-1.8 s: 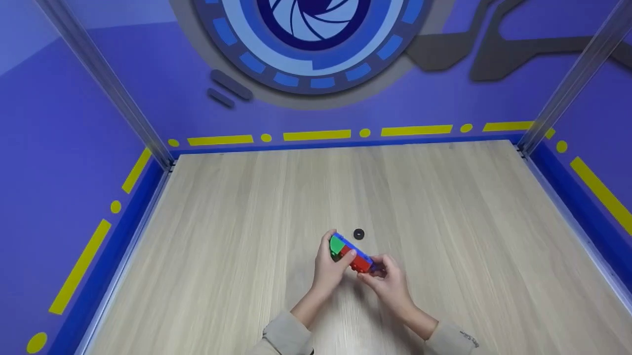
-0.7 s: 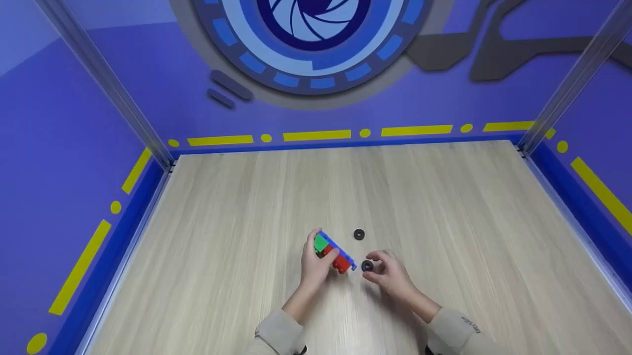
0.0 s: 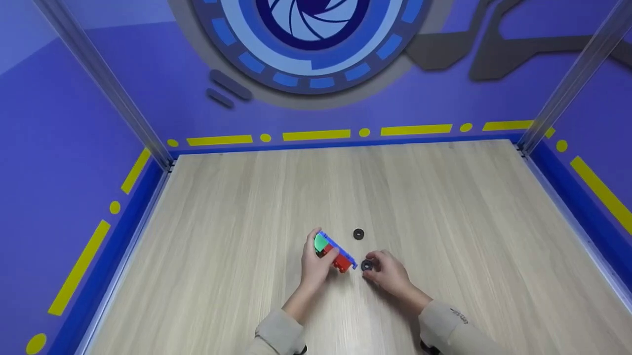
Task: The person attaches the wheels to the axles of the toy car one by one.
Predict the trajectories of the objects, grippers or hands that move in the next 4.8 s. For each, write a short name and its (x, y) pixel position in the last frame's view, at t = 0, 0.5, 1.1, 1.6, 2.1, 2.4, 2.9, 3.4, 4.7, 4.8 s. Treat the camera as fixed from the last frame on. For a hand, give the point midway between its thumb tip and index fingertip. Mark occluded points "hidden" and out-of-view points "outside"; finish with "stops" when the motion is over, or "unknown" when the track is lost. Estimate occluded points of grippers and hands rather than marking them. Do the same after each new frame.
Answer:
black toy wheel: (366, 265) (366, 265) (367, 265) (367, 262) (367, 260) (363, 255) (355, 255) (352, 259) stops
right hand: (368, 268) (367, 269) (368, 269) (368, 266) (368, 264) (364, 259) (356, 259) (352, 262) stops

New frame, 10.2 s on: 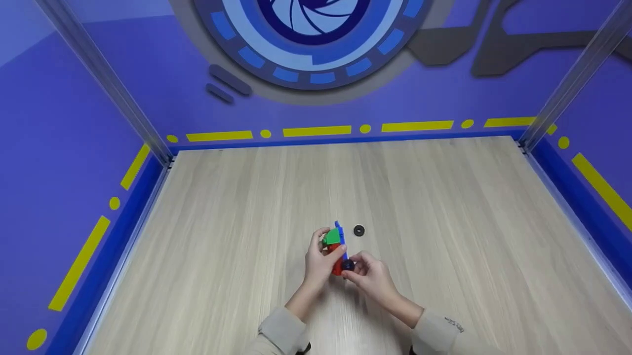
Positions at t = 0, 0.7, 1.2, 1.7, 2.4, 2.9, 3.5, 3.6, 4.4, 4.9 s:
black toy wheel: (358, 231) (358, 231) (358, 231) (358, 231) (359, 232) (358, 233) (358, 235) (358, 236) (361, 244) (363, 248)
right hand: (348, 271) (351, 267) (359, 250) (365, 236) (361, 236) (359, 238) (359, 239) (359, 240) (363, 247) (365, 252)

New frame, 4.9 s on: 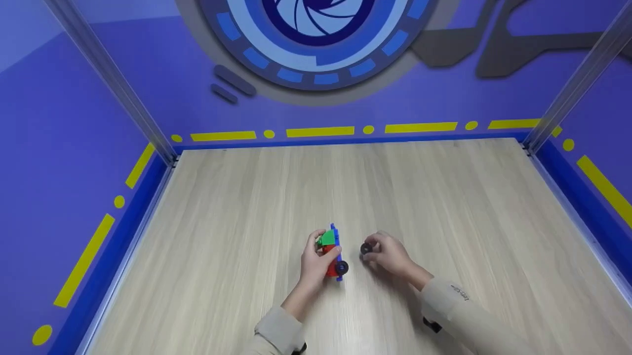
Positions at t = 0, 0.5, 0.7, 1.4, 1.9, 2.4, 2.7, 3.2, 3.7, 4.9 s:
black toy wheel: (365, 248) (360, 242) (357, 238) (348, 237) (347, 238) (347, 239) (347, 240) (349, 241) stops
left hand: (335, 240) (337, 241) (338, 240) (340, 241) (342, 242) (344, 244) (344, 245) stops
right hand: (368, 253) (362, 247) (359, 244) (350, 241) (350, 242) (350, 243) (351, 244) (351, 246) stops

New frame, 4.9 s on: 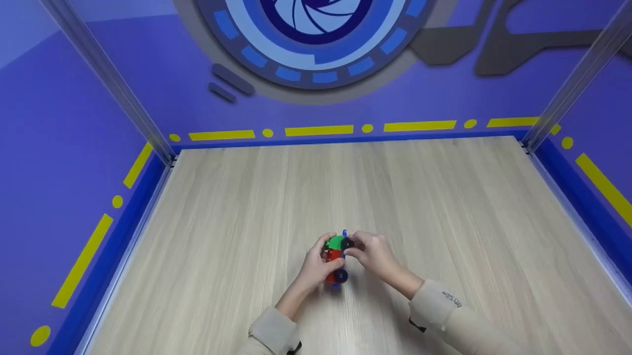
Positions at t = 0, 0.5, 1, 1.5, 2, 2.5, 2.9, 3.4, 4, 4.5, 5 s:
red, green and blue toy block car: (336, 260) (335, 263) (334, 266) (335, 264) (336, 264) (338, 264) (339, 263) (341, 263) (346, 264) (353, 266) (360, 272)
black toy wheel: (341, 276) (338, 279) (337, 283) (338, 280) (339, 280) (341, 281) (343, 279) (346, 278) (356, 277) (369, 274) (377, 279)
black toy wheel: (347, 245) (347, 247) (348, 250) (347, 248) (349, 249) (351, 249) (351, 248) (352, 246) (354, 244) (356, 245) (358, 250)
left hand: (344, 249) (344, 252) (344, 255) (344, 252) (346, 253) (348, 254) (348, 252) (347, 251) (348, 252) (353, 256) (353, 259)
right hand: (349, 250) (349, 253) (350, 257) (350, 255) (351, 257) (352, 257) (352, 253) (353, 249) (355, 249) (360, 249) (361, 254)

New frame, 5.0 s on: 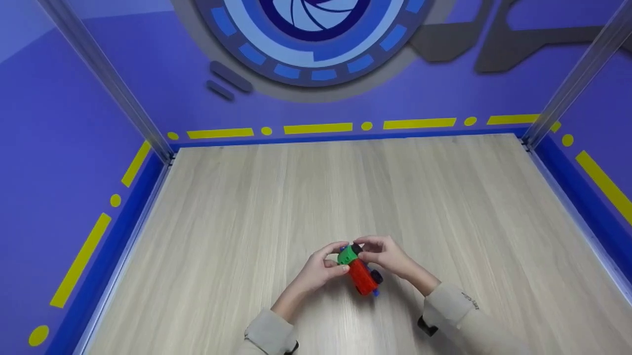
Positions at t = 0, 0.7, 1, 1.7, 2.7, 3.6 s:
red, green and blue toy block car: (359, 270) (348, 257) (345, 250) (349, 249) (355, 231) (359, 228)
black toy wheel: (376, 277) (366, 256) (362, 248) (363, 244) hidden hidden
black toy wheel: (357, 248) (343, 238) (336, 234) (338, 233) (342, 223) hidden
left hand: (352, 258) (341, 248) (335, 243) (337, 242) (344, 233) (347, 228)
right hand: (360, 252) (359, 251) (358, 254) (362, 258) (370, 234) (374, 230)

